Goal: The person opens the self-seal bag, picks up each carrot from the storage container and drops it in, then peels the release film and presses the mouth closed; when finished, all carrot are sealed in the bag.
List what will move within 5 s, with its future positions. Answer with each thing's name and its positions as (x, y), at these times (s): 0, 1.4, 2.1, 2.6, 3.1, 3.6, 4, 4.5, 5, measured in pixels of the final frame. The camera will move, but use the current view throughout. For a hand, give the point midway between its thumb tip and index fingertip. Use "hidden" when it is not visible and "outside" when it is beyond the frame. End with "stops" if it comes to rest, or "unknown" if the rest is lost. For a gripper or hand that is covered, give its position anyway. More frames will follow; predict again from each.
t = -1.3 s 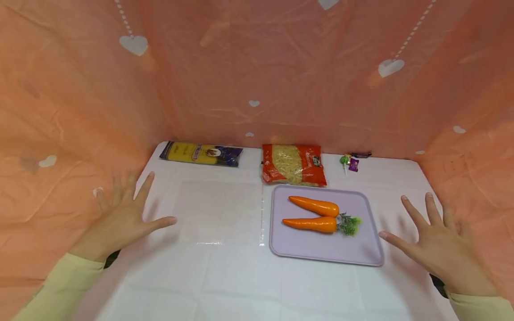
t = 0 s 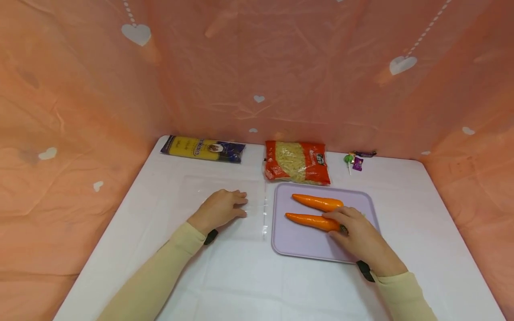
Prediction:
orange carrot with green leaves: (316, 222) (275, 209) (246, 209) (239, 209) stops
orange carrot with green leaves: (320, 203) (320, 203) (320, 203) (320, 203) (320, 203) (322, 202) (321, 206) (320, 206) (298, 200)
left hand: (245, 208) (243, 197) stops
right hand: (322, 226) (278, 210) (251, 208) (244, 208) (287, 199) (323, 199) (329, 207) (331, 210) (309, 205)

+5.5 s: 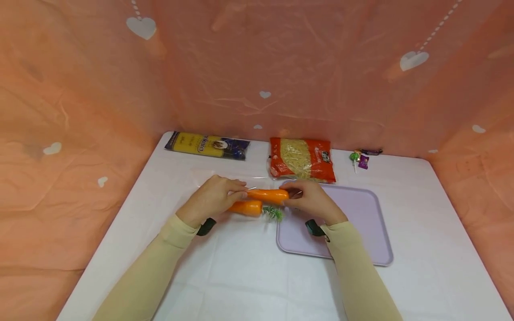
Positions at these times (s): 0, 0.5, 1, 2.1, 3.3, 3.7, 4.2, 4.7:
orange carrot with green leaves: (243, 208) (243, 208) (243, 208) (243, 208) (245, 205) (255, 201) (257, 188) (261, 183)
orange carrot with green leaves: (268, 195) (252, 195) (249, 194) (247, 193) (241, 193) (239, 194) (240, 184) (244, 181)
clear self-seal plastic bag: (230, 198) (229, 197) (226, 197) (228, 201) (231, 201) (241, 203) (247, 191) (248, 187)
left hand: (245, 193) (246, 194) (246, 194) (246, 194) (251, 175) (236, 164) (221, 160) (221, 161)
right hand: (276, 197) (255, 195) (246, 196) (239, 236) (254, 222) (273, 199) (273, 172) (277, 169)

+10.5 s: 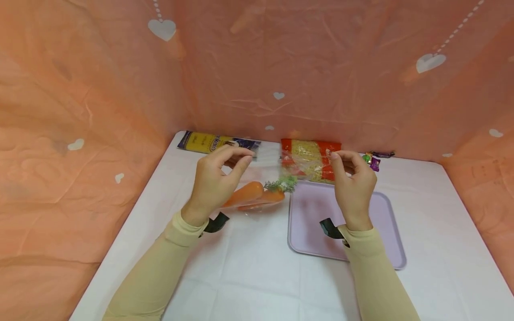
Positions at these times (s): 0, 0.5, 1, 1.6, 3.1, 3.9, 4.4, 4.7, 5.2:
orange carrot with green leaves: (267, 199) (266, 197) (266, 196) (267, 197) (267, 199) (267, 198) (265, 198) (264, 196) (282, 198)
orange carrot with green leaves: (244, 193) (243, 193) (242, 193) (243, 193) (243, 194) (242, 194) (241, 194) (240, 193) (258, 197)
thin clear release film strip: (300, 157) (321, 165) (337, 164) (356, 166) (352, 210) (362, 205) stops
left hand: (250, 158) (245, 155) (244, 155) (244, 154) (246, 157) (246, 156) (244, 155) (241, 153) (230, 154)
right hand: (331, 154) (348, 163) (359, 164) (380, 165) (372, 200) (384, 193) (295, 172) (292, 171) (301, 166)

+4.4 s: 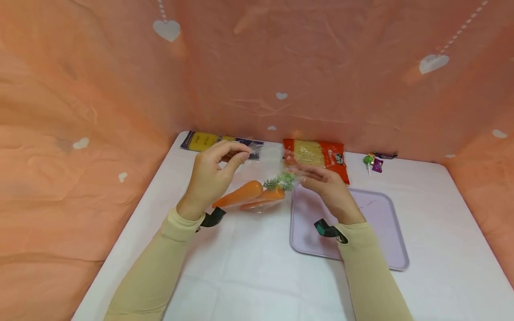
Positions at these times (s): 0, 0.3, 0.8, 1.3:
orange carrot with green leaves: (267, 198) (265, 196) (283, 198) (284, 199)
orange carrot with green leaves: (243, 193) (241, 192) (259, 197) (260, 198)
left hand: (246, 155) (243, 153) (232, 153) (235, 155)
right hand: (297, 172) (294, 171) (303, 166) (306, 164)

